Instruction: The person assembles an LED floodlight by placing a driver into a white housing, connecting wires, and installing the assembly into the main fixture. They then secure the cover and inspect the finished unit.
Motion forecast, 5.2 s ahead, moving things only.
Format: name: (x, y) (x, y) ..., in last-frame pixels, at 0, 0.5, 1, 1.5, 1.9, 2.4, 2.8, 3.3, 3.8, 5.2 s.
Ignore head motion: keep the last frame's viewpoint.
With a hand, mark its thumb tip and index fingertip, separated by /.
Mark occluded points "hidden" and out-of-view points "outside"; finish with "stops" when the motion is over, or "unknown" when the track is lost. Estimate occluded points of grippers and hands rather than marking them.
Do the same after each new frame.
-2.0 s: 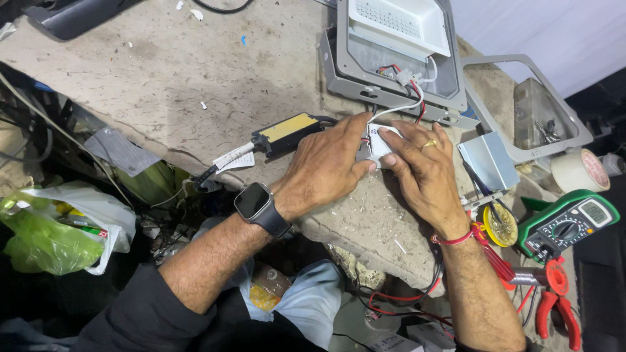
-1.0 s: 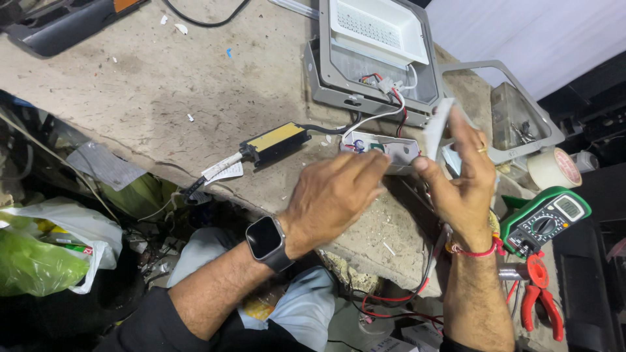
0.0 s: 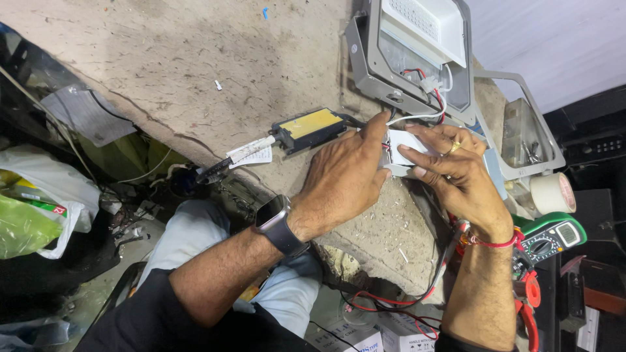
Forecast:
white driver box lid: (409, 148) (409, 149) (407, 151) (405, 152) (412, 147) (418, 159) (413, 157) (426, 154) (418, 154) (418, 152)
white driver box with wires: (406, 164) (407, 166) (403, 169) (402, 168) (407, 162) (411, 170) (411, 170) (420, 167) (410, 165) (411, 163)
left hand: (385, 175)/(381, 111) (382, 172)/(378, 110) (378, 170)/(376, 113) (380, 168)/(375, 135) (368, 156)/(380, 138) (395, 134)/(394, 127) (391, 129)/(409, 131) (405, 137)/(413, 128) (383, 138)/(391, 99) (374, 141)/(383, 133)
right hand: (414, 177)/(402, 153) (414, 177)/(395, 153) (415, 185)/(393, 157) (399, 176)/(396, 150) (400, 172)/(397, 149) (396, 175)/(413, 139) (395, 175)/(415, 145) (405, 169)/(430, 139) (396, 170)/(423, 141) (397, 169)/(417, 137)

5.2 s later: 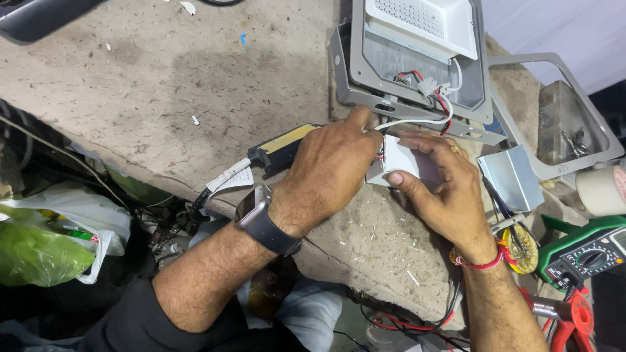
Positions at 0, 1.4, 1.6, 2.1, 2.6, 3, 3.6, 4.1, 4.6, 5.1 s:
white driver box lid: (409, 159) (426, 170) (423, 169) (425, 170) (423, 172) (420, 172) (424, 165) (415, 168) (411, 168) (420, 175)
white driver box with wires: (401, 172) (416, 182) (414, 181) (406, 178) (403, 180) (403, 181) (410, 181) (412, 180) (408, 179) (416, 184)
left hand: (360, 154)/(369, 144) (394, 166)/(383, 152) (393, 159)/(382, 151) (359, 151)/(369, 141) (366, 160)/(374, 141) (367, 154)/(364, 149) (362, 181)/(367, 170) (360, 188)/(362, 173) (357, 197)/(362, 179) (408, 188)/(411, 159)
right hand: (389, 179)/(407, 144) (397, 191)/(443, 151) (401, 190)/(445, 152) (392, 188)/(442, 148) (392, 191)/(439, 149) (390, 188)/(435, 153) (400, 196)/(409, 161) (404, 197)/(401, 160) (395, 191)/(392, 160) (404, 190)/(459, 114)

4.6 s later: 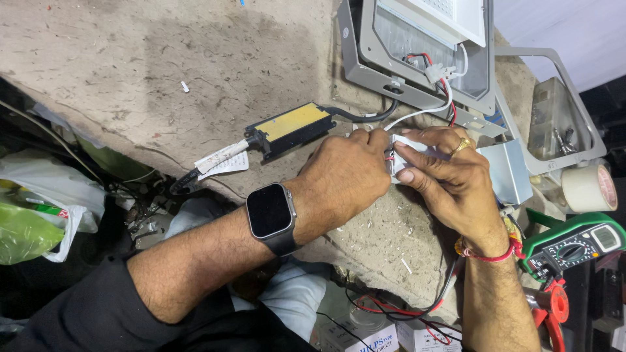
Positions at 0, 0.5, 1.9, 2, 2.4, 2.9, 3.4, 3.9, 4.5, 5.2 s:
white driver box lid: (416, 156) (426, 165) (407, 170) (403, 170) (397, 169) (395, 170) (394, 172) (404, 162) (399, 155) (405, 164)
white driver box with wires: (411, 168) (422, 173) (402, 180) (398, 181) (391, 179) (391, 180) (391, 179) (398, 169) (391, 160) (398, 170)
left hand: (355, 183)/(361, 165) (414, 178)/(419, 147) (408, 200)/(425, 155) (408, 208)/(417, 154) (398, 216)/(407, 150) (410, 214)/(403, 159) (418, 234)/(413, 167) (421, 230)/(422, 168) (418, 216)/(404, 158) (423, 224)/(419, 167)
right hand: (397, 179)/(396, 147) (407, 179)/(474, 103) (429, 192)/(417, 160) (427, 193)/(414, 163) (415, 189)/(408, 166) (417, 190)/(410, 171) (408, 195)/(412, 175) (531, 243)/(535, 251) (538, 325)/(544, 333) (521, 325)/(559, 329)

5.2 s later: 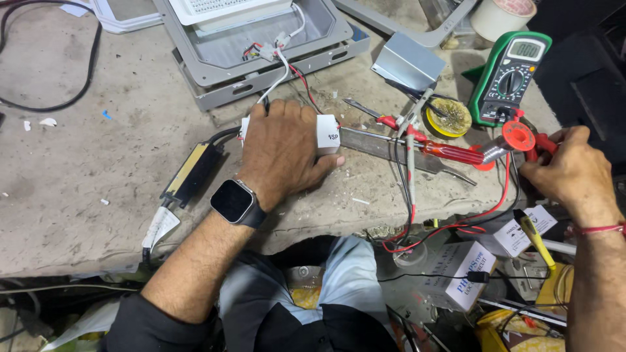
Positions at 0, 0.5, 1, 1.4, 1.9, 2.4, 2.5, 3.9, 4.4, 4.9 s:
white driver box lid: (291, 131) (289, 133) (286, 130) (285, 135) (285, 134) (284, 134) (282, 134) (286, 138) (287, 131) outside
white driver box with wires: (291, 140) (289, 141) (287, 140) (286, 143) (286, 143) (284, 143) (283, 144) (287, 149) (289, 140) outside
red-handled pliers: (543, 143) (381, 157) (399, 124) (386, 132) (365, 148) (411, 132) (426, 143) (551, 156) (536, 164) (536, 164)
left hand: (344, 163)/(306, 124) (345, 169)/(305, 127) (344, 172)/(305, 127) (344, 169)/(304, 124) (344, 170)/(303, 122) (343, 173)/(308, 119) (343, 173)/(310, 113) (316, 146)/(290, 107) (312, 153)/(285, 98) outside
right hand: (528, 166)/(565, 144) (399, 191)/(408, 140) (384, 164)/(408, 106) (371, 168)/(378, 108) (371, 178)/(364, 122) (410, 174)/(423, 112) (417, 180)/(437, 120) (549, 140)/(550, 135) (314, 133)/(290, 61) (314, 88)/outside

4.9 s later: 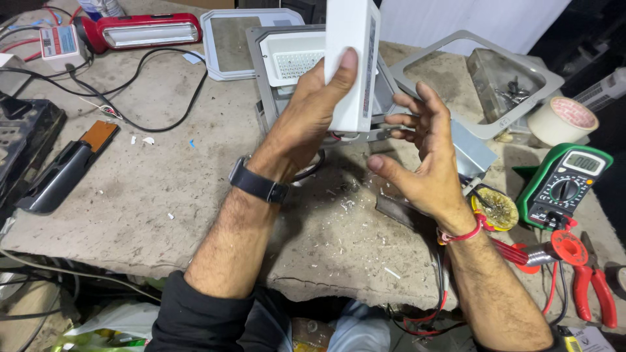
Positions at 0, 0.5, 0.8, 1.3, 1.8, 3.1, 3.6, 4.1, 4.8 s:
white driver box lid: (346, 59) (372, 45) (329, 49) (332, 90) (332, 93) (349, 88) (332, 93) stops
white driver box with wires: (353, 66) (374, 66) (333, 73) (332, 105) (333, 107) (350, 102) (335, 106) stops
gray LED floodlight fixture: (318, 80) (318, 80) (318, 80) (318, 80) (318, 80) (318, 80) (318, 80) (318, 80) (289, 86)
black and yellow inline module with cable: (253, 211) (253, 211) (253, 211) (253, 211) (253, 211) (253, 211) (253, 211) (253, 211) (236, 193)
left hand: (356, 75)/(360, 75) (366, 77)/(360, 73) (336, 68)/(329, 75) (347, 98)/(329, 97) (337, 101)/(331, 95) (358, 107)/(351, 102) (350, 138)/(341, 125) (191, 218)/(174, 202) (171, 288)/(150, 272)
right hand: (368, 164)/(426, 81) (400, 89)/(436, 18) (352, 112)/(356, 95) (376, 109)/(387, 87) (353, 120)/(352, 93) (384, 105)/(382, 100) (471, 64)/(477, 40) (435, 72)/(440, 54) (341, 128)/(339, 112)

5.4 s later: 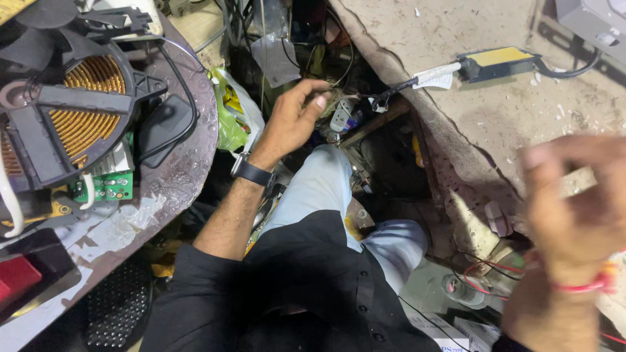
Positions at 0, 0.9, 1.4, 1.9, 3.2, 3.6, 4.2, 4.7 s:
gray LED floodlight fixture: (599, 20) (599, 20) hidden hidden outside (571, 92) stops
black and yellow inline module with cable: (496, 64) (548, 69) (534, 81) (523, 91) (358, 148) hidden hidden hidden
left hand: (324, 96)/(328, 83) (318, 70)/(310, 81) (255, 154)/(258, 160) (197, 164)/(194, 164) (361, 168)/(368, 139) unknown
right hand: (481, 182)/(504, 173) (467, 142)/(434, 163) (448, 187)/(467, 165) (424, 217)/(434, 203) (575, 168)/(597, 158) (567, 219)/(614, 208) outside outside

